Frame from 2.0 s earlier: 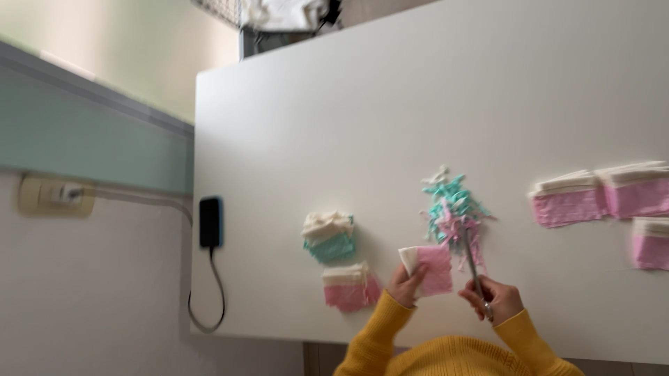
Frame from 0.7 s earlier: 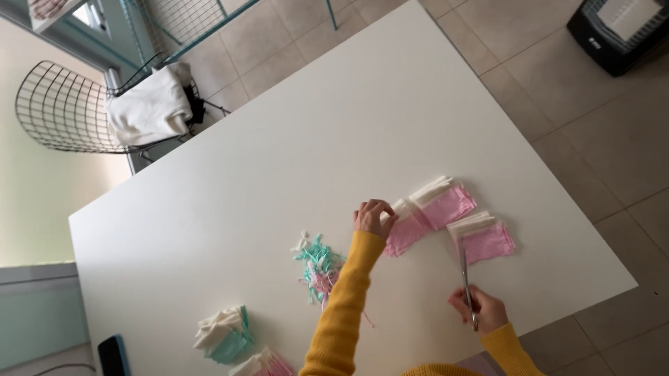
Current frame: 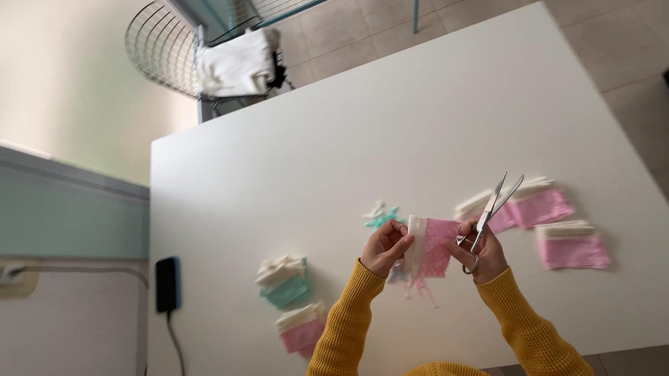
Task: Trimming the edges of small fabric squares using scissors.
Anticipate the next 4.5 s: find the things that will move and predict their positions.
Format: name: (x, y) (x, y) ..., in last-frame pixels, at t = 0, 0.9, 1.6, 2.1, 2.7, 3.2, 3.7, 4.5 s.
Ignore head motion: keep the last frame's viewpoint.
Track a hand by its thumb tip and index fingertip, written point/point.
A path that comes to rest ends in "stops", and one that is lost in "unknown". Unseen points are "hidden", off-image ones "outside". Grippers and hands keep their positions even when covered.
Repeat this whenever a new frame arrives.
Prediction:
metal scissors: (483, 223) (434, 305) (437, 308) (438, 307) (439, 302) (436, 297) (444, 257) (433, 296)
pink fabric square with white band: (433, 247) (364, 262) (375, 270) (378, 272) (387, 276) (391, 279) (386, 275) (379, 266)
left hand: (410, 237)/(405, 238) (351, 255)/(366, 243) (361, 261)/(377, 251) (362, 263)/(380, 255) (372, 268)/(390, 258) (374, 271)/(389, 265) (369, 266)/(387, 254) (370, 271)/(380, 266)
right hand: (446, 248)/(464, 235) (430, 343)/(434, 323) (427, 337)/(435, 321) (429, 336)/(439, 328) (429, 330)/(438, 321) (422, 321)/(435, 316) (425, 285)/(425, 270) (412, 317)/(423, 295)

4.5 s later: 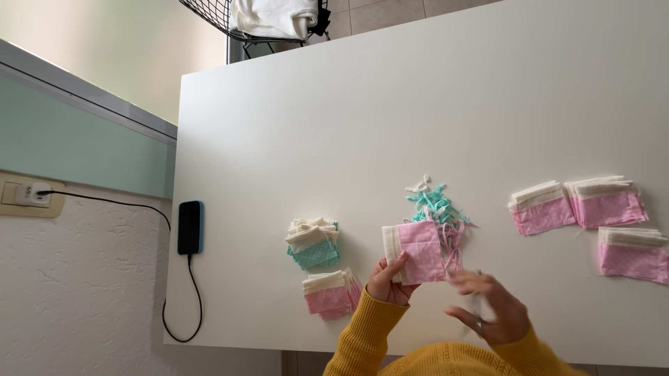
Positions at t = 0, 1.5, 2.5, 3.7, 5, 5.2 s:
metal scissors: (474, 292) (460, 302) (461, 293) (467, 287) (594, 276) (592, 250)
pink fabric square with white band: (415, 252) (426, 253) (434, 264) (348, 289) (332, 295) (332, 295)
pink fabric square with white band: (541, 209) (541, 209) (541, 209) (541, 209) (560, 211) (555, 238)
left hand: (400, 254)/(411, 251) (406, 256)/(419, 246) (411, 265)/(427, 258) (343, 288)/(344, 274) (511, 207)/(501, 202) (506, 217)/(496, 214)
right hand: (447, 310)/(463, 290) (446, 328)/(460, 324) (440, 315)/(453, 313) (457, 298)/(456, 305) (559, 287)/(567, 275) (545, 261)/(563, 248)

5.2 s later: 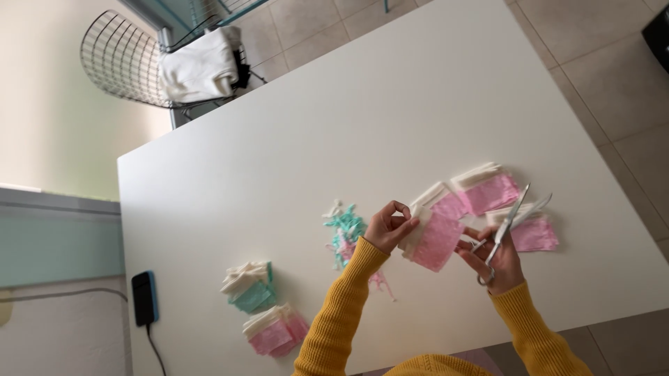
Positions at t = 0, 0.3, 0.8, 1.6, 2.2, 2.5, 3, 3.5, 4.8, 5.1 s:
metal scissors: (501, 234) (438, 228) (399, 295) (411, 307) (416, 308) (417, 309) (409, 298) (411, 296) (382, 221) (400, 315)
pink fabric square with white band: (432, 238) (387, 243) (306, 281) (332, 277) (334, 280) (339, 283) (344, 287) (350, 285) (339, 282) (332, 263)
left hand: (416, 221)/(408, 220) (371, 244)/(364, 227) (318, 276)/(330, 257) (340, 281)/(347, 262) (341, 284)/(349, 264) (347, 285)/(353, 263) (348, 289)/(356, 267) (352, 289)/(357, 274) (339, 283)/(347, 281) (327, 267)/(334, 272)
right hand: (464, 254)/(479, 238) (407, 245)/(424, 233) (384, 325)/(390, 305) (401, 335)/(408, 319) (408, 336)/(417, 325) (411, 340)/(421, 330) (401, 328)/(411, 316) (404, 326)/(417, 321) (369, 258)/(371, 242) (394, 350)/(400, 334)

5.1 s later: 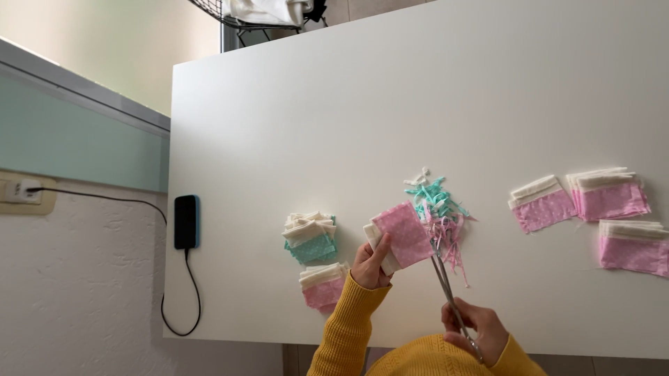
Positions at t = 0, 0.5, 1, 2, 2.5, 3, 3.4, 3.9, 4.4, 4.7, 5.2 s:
metal scissors: (452, 303) (451, 298) (452, 295) (455, 286) (455, 280) (456, 278) (465, 270) (482, 283) (553, 305) (558, 281) (522, 218)
pink fabric square with white band: (399, 237) (402, 246) (405, 246) (420, 255) (428, 262) (433, 263) (381, 277) (332, 287) stops
pink fabric square with white band: (541, 204) (541, 204) (541, 204) (541, 204) (541, 204) (541, 204) (541, 204) (541, 204) (534, 208) (523, 215) (489, 241)
left hand: (384, 241)/(390, 247) (385, 245)/(393, 245) (386, 244)/(396, 244) (399, 251)/(406, 258) (407, 257)/(415, 262) (410, 256)/(420, 262) (376, 270)/(381, 268) (340, 254)/(339, 249) (516, 196)/(512, 172) (505, 197)/(497, 188) (468, 256)/(472, 248)
right hand: (443, 337)/(447, 322) (440, 326)/(450, 315) (441, 322)/(455, 319) (441, 314)/(453, 309) (442, 305)/(449, 291) (439, 301)/(452, 298) (455, 280)/(453, 284) (465, 294)/(465, 297) (528, 313)/(529, 315) (537, 291)/(534, 292) (488, 240)/(503, 232)

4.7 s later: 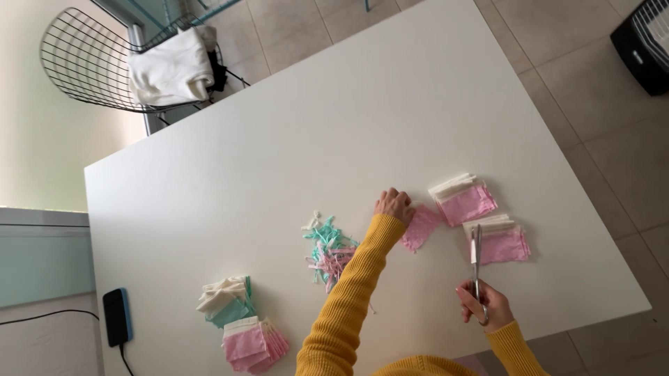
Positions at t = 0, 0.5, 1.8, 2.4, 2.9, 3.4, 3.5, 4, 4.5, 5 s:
metal scissors: (477, 277) (424, 228) (381, 315) (384, 316) (382, 309) (384, 306) (385, 305) (381, 298) (384, 292) (389, 255)
pink fabric square with white band: (418, 227) (372, 263) (311, 279) (314, 281) (322, 285) (327, 286) (330, 286) (336, 293) (329, 291) (327, 297)
left hand: (414, 209)/(406, 203) (365, 280)/(361, 274) (310, 282)/(320, 274) (313, 284)/(322, 277) (319, 287)/(328, 283) (323, 286)/(331, 284) (325, 289)/(333, 286) (330, 293)/(339, 293) (328, 288)/(336, 290) (312, 288)/(328, 278)
right hand: (460, 291)/(460, 291) (402, 255)/(413, 244) (374, 349)/(381, 333) (375, 348)/(389, 338) (373, 343)/(381, 327) (375, 337)/(385, 329) (375, 336)/(385, 327) (369, 327)/(375, 310) (377, 314)/(379, 309) (363, 285)/(374, 276)

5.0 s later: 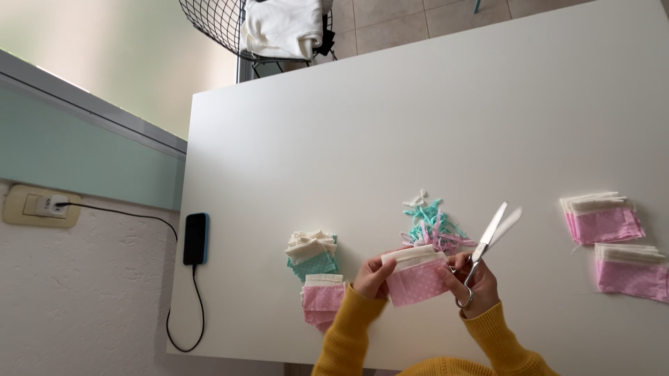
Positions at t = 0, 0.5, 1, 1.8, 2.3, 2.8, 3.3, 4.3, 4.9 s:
metal scissors: (480, 252) (455, 310) (454, 305) (456, 299) (455, 295) (463, 296) (467, 306) (618, 312) (521, 265)
pink fabric square with white band: (416, 275) (404, 260) (409, 264) (417, 269) (420, 272) (367, 283) (325, 302) stops
pink fabric square with white band: (602, 218) (602, 218) (602, 218) (602, 218) (602, 218) (602, 218) (602, 218) (627, 220) (463, 286)
left hand: (397, 261)/(411, 257) (387, 253)/(399, 252) (392, 257)/(405, 253) (398, 261)/(410, 259) (402, 263)/(413, 261) (361, 277)/(365, 273) (326, 270)/(306, 258) (571, 228)/(569, 217) (439, 265)/(450, 255)
right hand: (442, 275)/(455, 268) (443, 342)/(445, 316) (442, 337)/(450, 325) (443, 325)/(451, 320) (438, 318)/(449, 318) (450, 310)/(454, 314) (451, 316)/(457, 322) (589, 316)/(593, 311) (476, 282)/(495, 278)

